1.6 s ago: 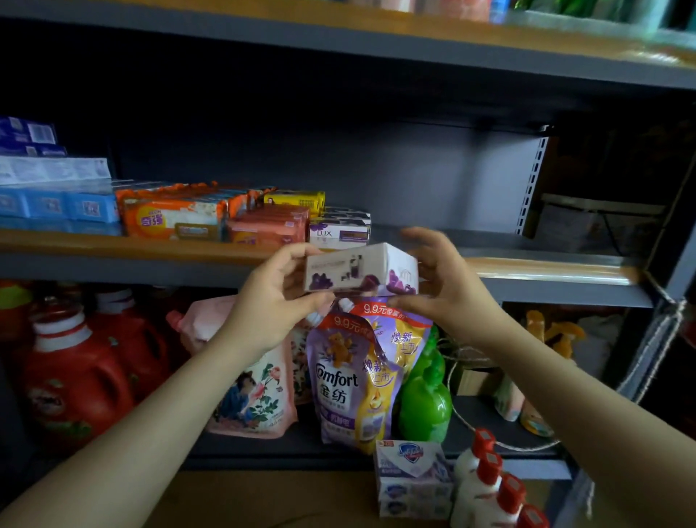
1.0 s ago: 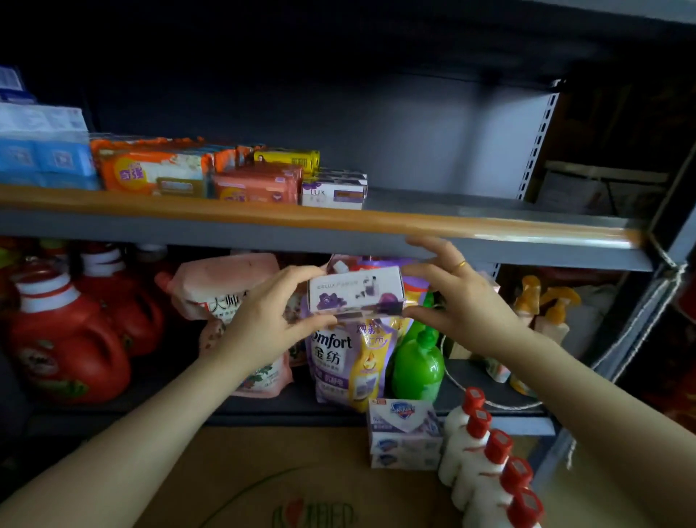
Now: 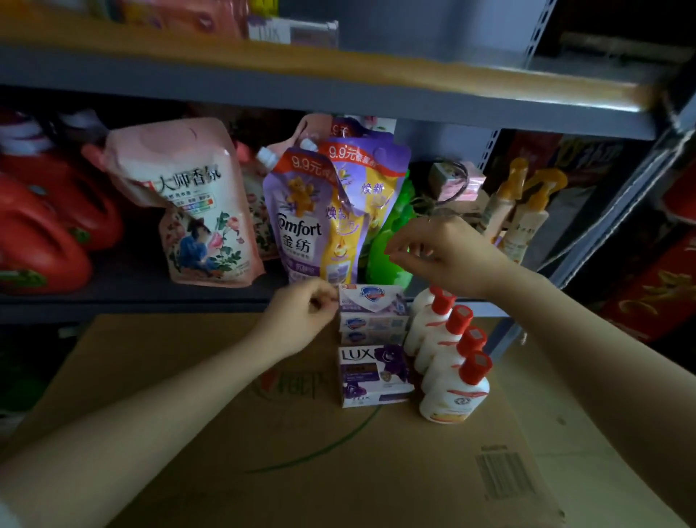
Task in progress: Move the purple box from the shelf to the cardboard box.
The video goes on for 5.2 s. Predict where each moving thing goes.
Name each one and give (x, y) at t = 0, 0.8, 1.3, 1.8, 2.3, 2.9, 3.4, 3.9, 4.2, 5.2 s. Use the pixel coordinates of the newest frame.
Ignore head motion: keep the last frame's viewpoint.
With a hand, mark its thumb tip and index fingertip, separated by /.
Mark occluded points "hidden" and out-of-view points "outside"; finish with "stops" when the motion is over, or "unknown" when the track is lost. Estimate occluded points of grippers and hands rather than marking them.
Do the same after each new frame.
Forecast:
purple and white LUX soap box: (291, 33) (291, 33) (318, 49) outside (301, 69) (322, 225) (367, 346) (373, 354) (379, 343) hidden
left hand: (339, 302)/(341, 296) (259, 88)/outside (250, 102)/(224, 20) outside (275, 115)/(261, 66) (282, 235)/(298, 193) (349, 325)/(343, 312) (366, 396)/(332, 320) (376, 374)/(345, 309) (244, 38)/(234, 12)
right hand: (393, 252)/(387, 253) (288, 12)/(281, 6) (322, 68)/(327, 28) (294, 12)/outside (319, 132)/outside (371, 242)/(354, 196) (407, 267)/(399, 255) (399, 286)/(391, 276) (391, 280)/(383, 266) (318, 25)/(314, 8)

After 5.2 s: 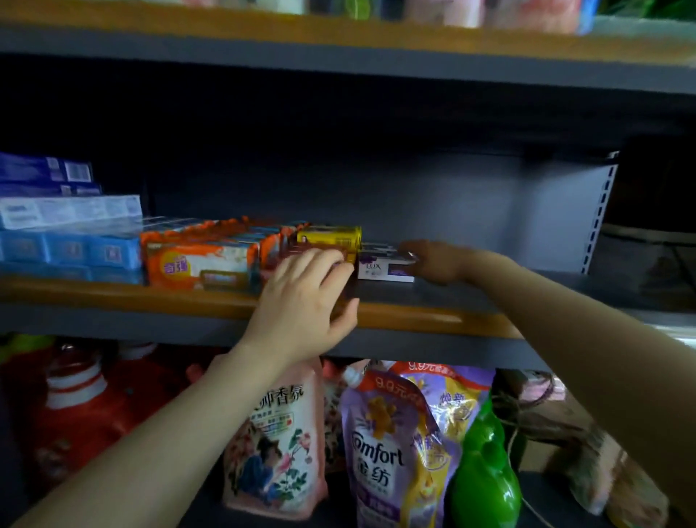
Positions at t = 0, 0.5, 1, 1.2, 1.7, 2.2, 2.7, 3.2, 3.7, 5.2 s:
purple and white LUX soap box: (386, 268) (397, 282) (409, 230) (429, 267) (419, 355) (422, 423) outside outside outside outside
purple and white LUX soap box: (378, 248) (378, 248) (378, 248) (378, 248) (378, 248) (378, 248) (378, 248) (378, 248) (378, 248) (407, 280)
left hand: (352, 296)/(342, 270) (349, 297)/(343, 276) (352, 276)/(341, 227) (382, 258)/(367, 213) (386, 344)/(383, 318) (391, 422)/(388, 387) outside outside outside (358, 287)/(347, 287)
right hand: (402, 263)/(395, 248) (400, 283)/(396, 261) (405, 224)/(396, 218) (439, 267)/(415, 258) (423, 394)/(404, 300) (464, 440)/(434, 373) outside/(514, 514) outside outside/(495, 520) (411, 279)/(404, 249)

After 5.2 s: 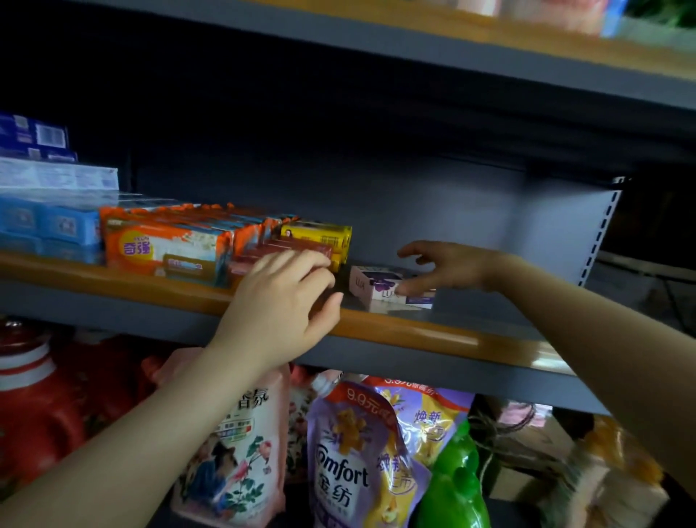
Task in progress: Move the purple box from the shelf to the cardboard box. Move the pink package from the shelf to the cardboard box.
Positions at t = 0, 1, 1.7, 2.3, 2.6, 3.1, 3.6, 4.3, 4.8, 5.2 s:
purple and white LUX soap box: (391, 287) (482, 405) outside outside outside stops
pink wrapped soap bar: (274, 279) (274, 279) (274, 279) (274, 279) (274, 279) (274, 279) (275, 277) (324, 243) (340, 486) outside
left hand: (335, 290)/(324, 288) (448, 365)/(438, 359) outside/(422, 526) outside outside (206, 361)/(195, 275) (224, 343)/(210, 270) (217, 327)/(208, 242) (301, 465)/(322, 401) outside
right hand: (395, 287)/(392, 254) (480, 497)/(502, 368) outside/(512, 482) outside outside (310, 294)/(310, 274) (294, 281)/(306, 255) (345, 269)/(346, 234) (351, 484)/(338, 432) (341, 518)/outside

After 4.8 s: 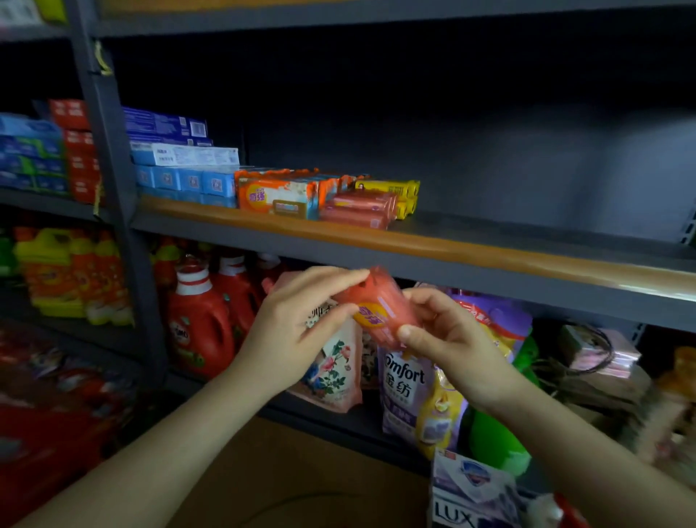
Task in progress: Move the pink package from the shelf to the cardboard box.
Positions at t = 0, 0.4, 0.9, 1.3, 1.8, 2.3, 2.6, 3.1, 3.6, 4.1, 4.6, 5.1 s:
pink wrapped soap bar: (377, 307) (384, 398) (356, 480) (383, 485) (388, 481) stops
pink wrapped soap bar: (353, 218) (353, 218) (353, 218) (353, 218) (353, 218) (353, 218) (354, 216) (342, 186) (328, 270) (320, 317) (327, 375) (344, 446)
left hand: (357, 303)/(371, 270) (354, 379)/(368, 394) (341, 452)/(338, 454) (367, 460)/(359, 446) (306, 268)/(312, 233) (313, 274)/(315, 229) (312, 267)/(318, 216) (311, 222)/(305, 159) (321, 270)/(320, 229) (305, 325)/(336, 339) (307, 353)/(331, 394) (341, 429)/(350, 443)
right hand: (393, 330)/(387, 306) (386, 352)/(390, 407) (402, 432)/(392, 437) (415, 403)/(406, 408) (389, 220)/(377, 219) (362, 203)/(368, 206) (344, 221)/(364, 215) (352, 191)/(356, 180) (351, 243)/(323, 281) (364, 320)/(341, 300) (357, 374)/(352, 353) (378, 441)/(368, 418)

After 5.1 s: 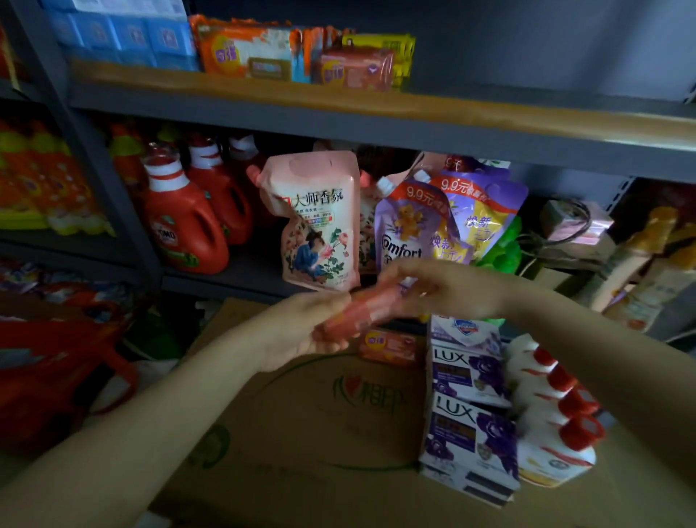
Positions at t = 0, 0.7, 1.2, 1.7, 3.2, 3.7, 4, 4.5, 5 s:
pink wrapped soap bar: (361, 312) (380, 367) (381, 361) stops
pink wrapped soap bar: (355, 72) (355, 72) (355, 72) (351, 71) (178, 271) hidden hidden outside outside
left hand: (355, 299)/(362, 312) (378, 339)/(377, 312) (307, 147)/(298, 81) (312, 152)/(294, 103) (6, 227)/(67, 257) unknown
right hand: (390, 307)/(379, 289) (408, 249)/(404, 251) (381, 41)/(368, 39) (358, 80)/(367, 60) (149, 299)/(140, 278) unknown

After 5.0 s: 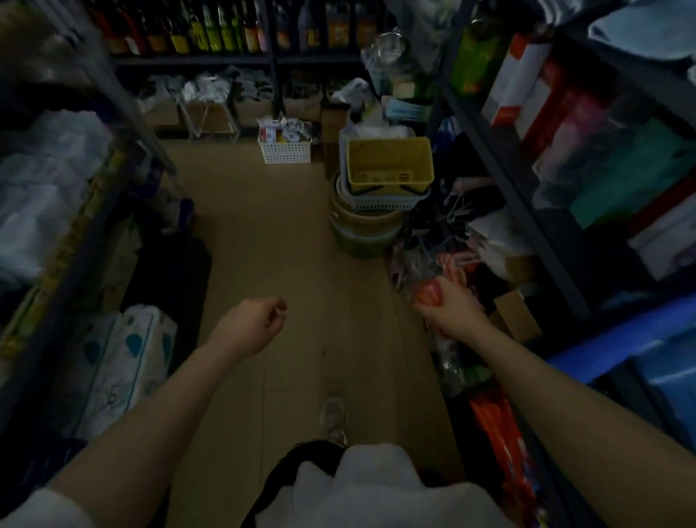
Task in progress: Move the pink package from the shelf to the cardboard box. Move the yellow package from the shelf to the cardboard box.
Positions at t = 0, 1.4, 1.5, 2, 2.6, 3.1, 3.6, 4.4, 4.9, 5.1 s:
pink wrapped soap bar: (428, 294) (385, 195) (385, 205) (382, 143) hidden hidden hidden hidden hidden hidden
left hand: (284, 312)/(284, 302) (358, 128)/(360, 133) (360, 129)/(362, 134) (374, 103)/(379, 105) (425, 159)/(438, 168) (398, 361)/(409, 379) outside unknown
right hand: (412, 304)/(421, 293) (382, 186)/(386, 194) (381, 194)/(384, 207) (397, 140)/(395, 140) (386, 263)/(387, 267) (297, 491)/(300, 483) outside unknown

